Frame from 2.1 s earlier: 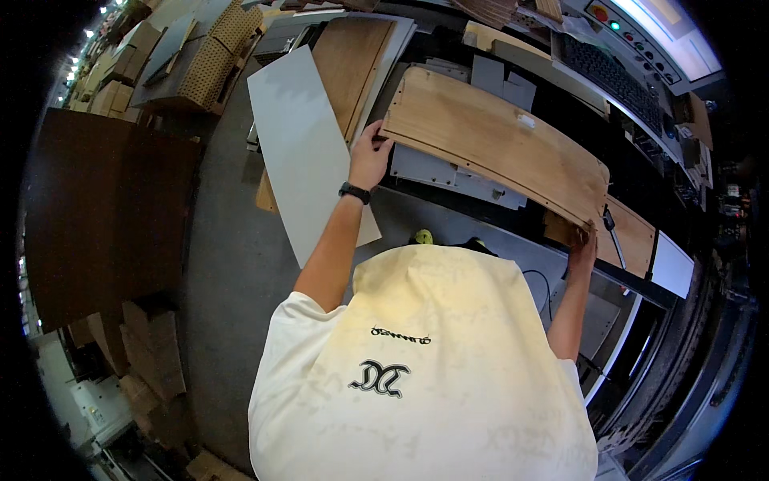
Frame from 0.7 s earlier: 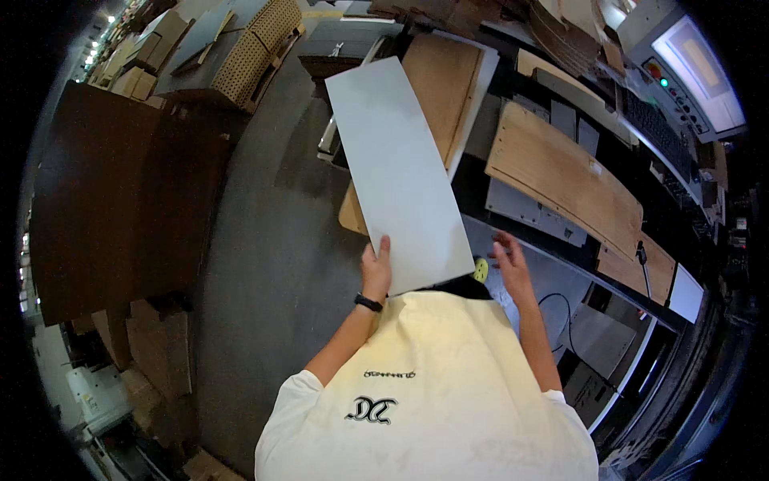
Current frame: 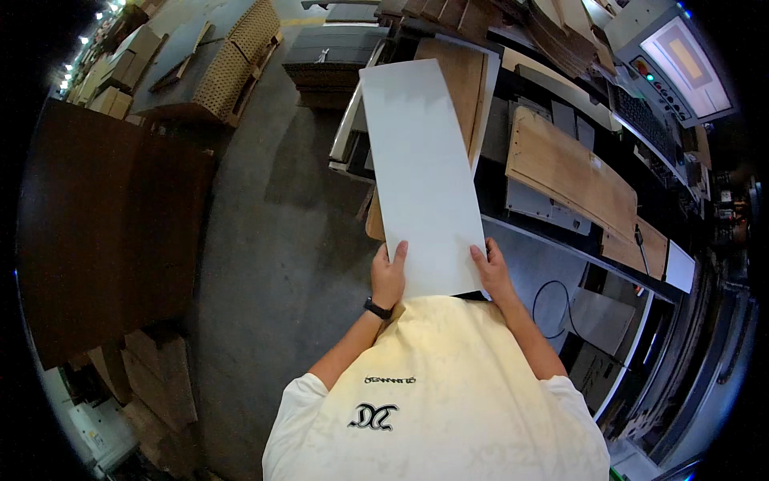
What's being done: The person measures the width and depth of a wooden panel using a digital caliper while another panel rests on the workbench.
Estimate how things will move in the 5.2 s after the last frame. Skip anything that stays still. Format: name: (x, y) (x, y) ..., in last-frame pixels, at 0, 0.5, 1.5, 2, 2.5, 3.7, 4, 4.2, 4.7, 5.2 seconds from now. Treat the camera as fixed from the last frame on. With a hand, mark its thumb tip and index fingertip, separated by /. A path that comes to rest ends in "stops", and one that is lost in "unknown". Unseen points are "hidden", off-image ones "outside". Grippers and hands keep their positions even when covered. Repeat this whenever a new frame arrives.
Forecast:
wooden panel with rounded corners and metal fitting: (576, 176) (576, 176) (576, 176) (584, 185) (572, 186) (636, 263) (635, 261) (633, 254) (637, 248) (639, 280)
long plain white panel: (423, 168) (457, 169) (434, 140) stops
left hand: (403, 242)/(405, 243) (412, 232)/(416, 244) (390, 215)/(378, 204) (510, 159)/(483, 148) (489, 156)/(470, 150) (598, 230)/(586, 229) (578, 243)/(569, 243) (565, 241)/(556, 241) (585, 226)/(574, 226) (661, 202)/(650, 194)
right hand: (471, 248)/(471, 244) (490, 245)/(487, 242) (516, 284)/(520, 277) (578, 293)/(584, 286) (621, 243)/(627, 242) (654, 304)/(651, 302) (654, 292)/(651, 290) (651, 275)/(652, 272) (671, 285)/(651, 275) (654, 350)/(645, 339)

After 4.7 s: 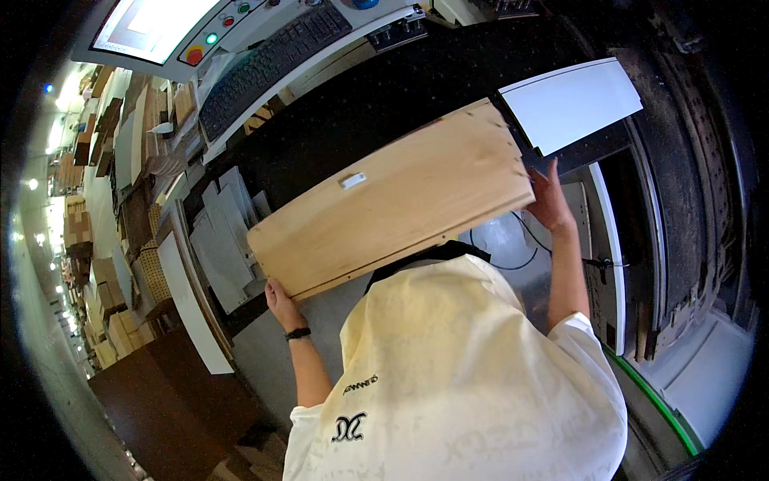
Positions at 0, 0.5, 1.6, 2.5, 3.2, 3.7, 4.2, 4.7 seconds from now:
wooden panel with rounded corners and metal fitting: (387, 204) (482, 202) (574, 142) (574, 119) (560, 124) (548, 132) (540, 133) (537, 132)
wooden grooved panel with notched corner: (423, 162) (423, 162) (423, 162) (440, 176) (445, 176) (451, 175) stops
left hand: (270, 280)/(278, 275) (349, 116)/(347, 117) (468, 128)/(466, 107) (464, 142)/(460, 112) (478, 131)/(476, 107) (483, 128)/(486, 101) stops
right hand: (557, 159)/(517, 165) (619, 259)/(593, 248) (583, 182)/(569, 183) (588, 142)/(581, 152) (572, 148)/(591, 156) (577, 154)/(588, 154) stops

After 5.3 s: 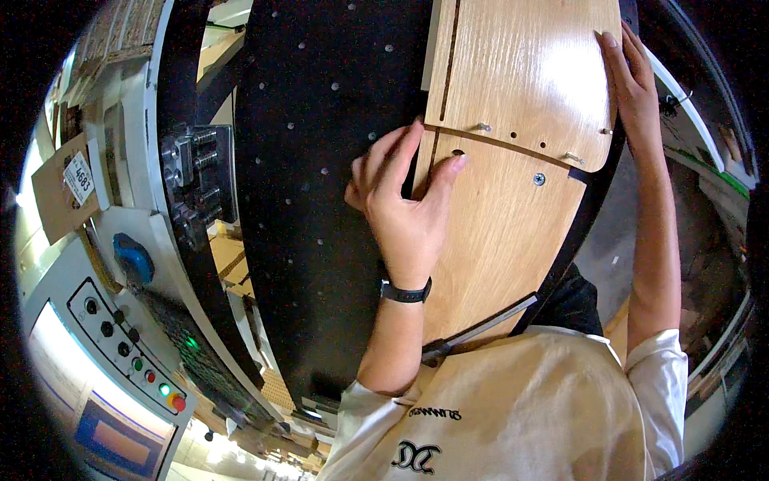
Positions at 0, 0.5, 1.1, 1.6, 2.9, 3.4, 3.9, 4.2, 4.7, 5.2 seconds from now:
wooden panel with rounded corners and metal fitting: (529, 63) (525, 65) (531, 51) (527, 56) (527, 56) (527, 56) outside outside (659, 93) (416, 479)
wooden grooved panel with notched corner: (487, 265) (486, 261) (475, 260) (488, 264) (476, 263) (457, 246) (428, 251) stops
left hand: (459, 161)/(422, 127) (453, 163)/(420, 130) (446, 170)/(409, 126) (455, 164)/(418, 126) (447, 173)/(415, 138) (437, 165)/(414, 140) (468, 86)/(399, 75) (468, 87)/(415, 70) (567, 232)/(479, 168) (455, 448)/(428, 425)
right hand: (609, 44)/(612, 21) (610, 44)/(609, 23) (614, 120)/(623, 87) (572, 196)/(603, 160) (563, 190)/(574, 185) (556, 188)/(572, 182) (538, 45)/(564, 20) (546, 22)/(556, 18) (636, 103)/(599, 64) (486, 419)/(476, 393)

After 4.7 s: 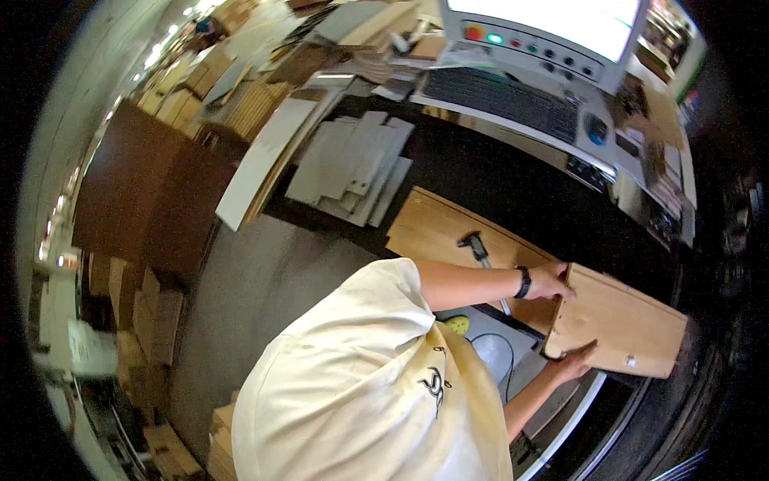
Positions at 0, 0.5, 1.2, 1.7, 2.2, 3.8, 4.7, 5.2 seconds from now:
wooden panel with rounded corners and metal fitting: (619, 325) (450, 203) (251, 196) (244, 178) (266, 173) hidden hidden hidden
wooden grooved panel with notched corner: (475, 253) (475, 253) (475, 253) (475, 253) (475, 253) (477, 263) (515, 276) (520, 280)
left hand: (575, 301)/(579, 276) (360, 239)/(378, 219) (237, 269)/(238, 259) (226, 235)/(228, 231) (235, 232)/(235, 235) (507, 261)/(520, 233) (526, 261)/(534, 234) (524, 262)/(532, 234)
right hand: (597, 344)/(596, 342) (423, 271)/(453, 265) (267, 255)/(274, 244) (262, 227)/(270, 223) (273, 239)/(281, 243) (562, 294)/(570, 286) (614, 264)/(618, 267) (614, 263)/(617, 267)

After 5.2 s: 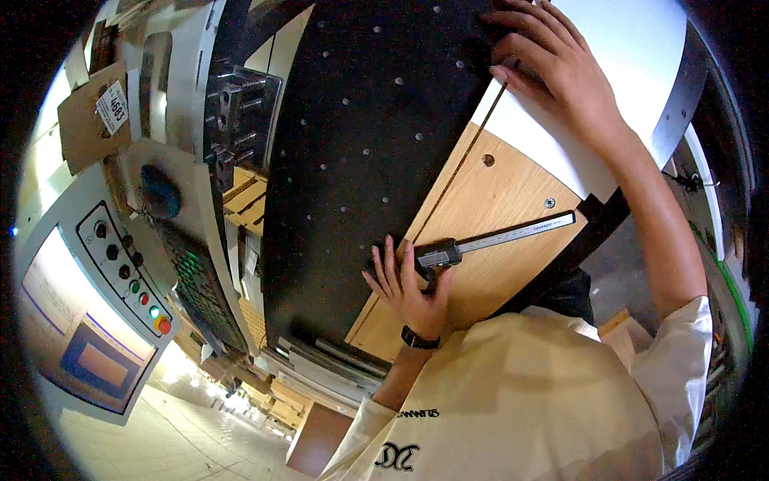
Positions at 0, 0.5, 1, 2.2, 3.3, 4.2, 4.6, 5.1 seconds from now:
short white grooved panel: (601, 72) (606, 78) (578, 94) (578, 94) (578, 94) (578, 94) (568, 98) (569, 98)
left hand: (448, 266)/(405, 241) (451, 268)/(404, 244) (426, 206)/(412, 177) (470, 162)/(464, 128) stops
right hand: (503, 73)/(513, 61) (509, 80)/(512, 51) (493, 267)/(485, 237) (489, 255)/(494, 247) (489, 262)/(496, 248) (599, 141)/(614, 97) (585, 113)/(590, 59) (560, 136)/(578, 57)

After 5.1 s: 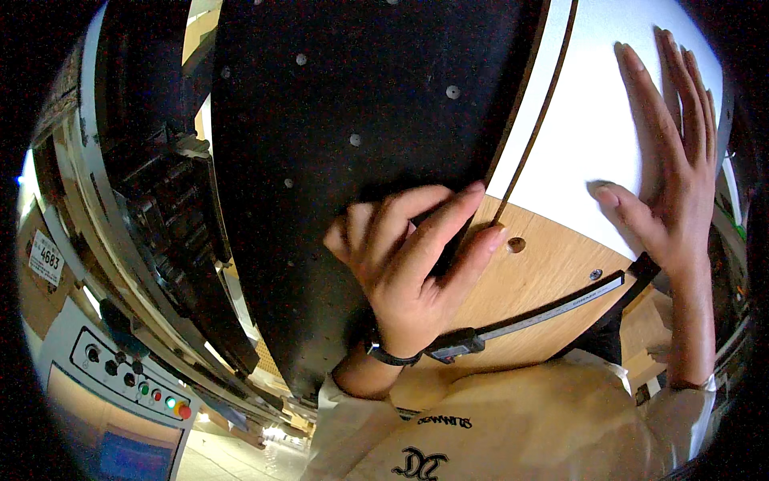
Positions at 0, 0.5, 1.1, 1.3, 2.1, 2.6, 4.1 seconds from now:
digital caliper: (523, 321) (523, 321) (523, 321) (523, 321) (574, 306) (621, 266) (622, 239)
left hand: (484, 233)/(468, 191) (486, 235)/(471, 196) (484, 226)/(470, 189) (484, 228)/(457, 171) (468, 292)/(462, 258) (529, 226)/(546, 171) (511, 190)/(522, 154)
right hand: (604, 178)/(624, 59) (592, 200)/(615, 67) (585, 182)/(612, 75) (539, 339)/(559, 257) (578, 311)/(599, 289) (593, 263)/(622, 221) (630, 264)/(662, 227)

